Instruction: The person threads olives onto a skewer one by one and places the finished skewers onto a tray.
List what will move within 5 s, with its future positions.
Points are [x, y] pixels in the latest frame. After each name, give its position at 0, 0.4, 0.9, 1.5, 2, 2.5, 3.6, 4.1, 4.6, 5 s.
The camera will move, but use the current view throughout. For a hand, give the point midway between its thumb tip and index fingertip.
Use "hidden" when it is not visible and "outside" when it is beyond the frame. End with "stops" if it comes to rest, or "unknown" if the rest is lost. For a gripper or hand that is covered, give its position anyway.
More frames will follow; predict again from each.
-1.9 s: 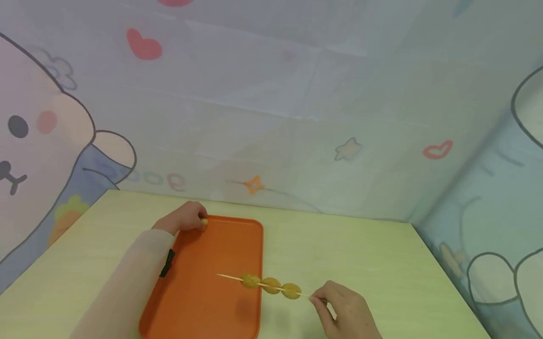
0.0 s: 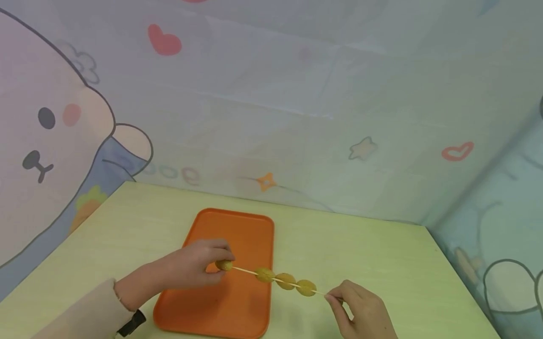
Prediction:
wooden skewer with green olives: [285, 282] [286, 282] [285, 285] [287, 285] [283, 289] [282, 291] [282, 294] [279, 296] [276, 296] [274, 288]
green olive: [224, 265] [224, 267] [223, 270] [224, 273] [227, 279] [229, 282] [229, 286] [231, 288] [233, 289] [231, 282]
left hand: [230, 265] [231, 269] [231, 271] [230, 274] [234, 280] [236, 285] [236, 283] [238, 286] [239, 287] [237, 283]
right hand: [320, 292] [320, 293] [319, 295] [320, 295] [318, 296] [316, 298] [316, 298] [313, 300] [312, 301] [310, 292]

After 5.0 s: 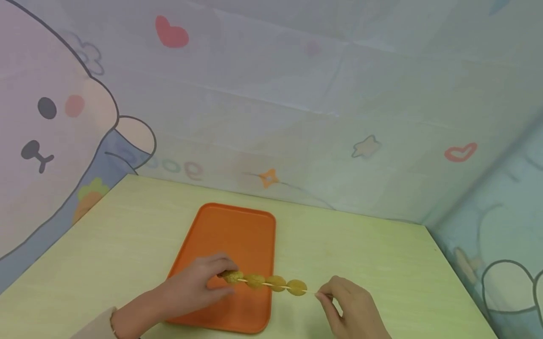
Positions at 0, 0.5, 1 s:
wooden skewer with green olives: [276, 283] [269, 247] [251, 245]
green olive: [233, 276] [231, 232] [219, 232]
left hand: [239, 277] [201, 258] [183, 274]
right hand: [310, 288] [300, 262] [279, 255]

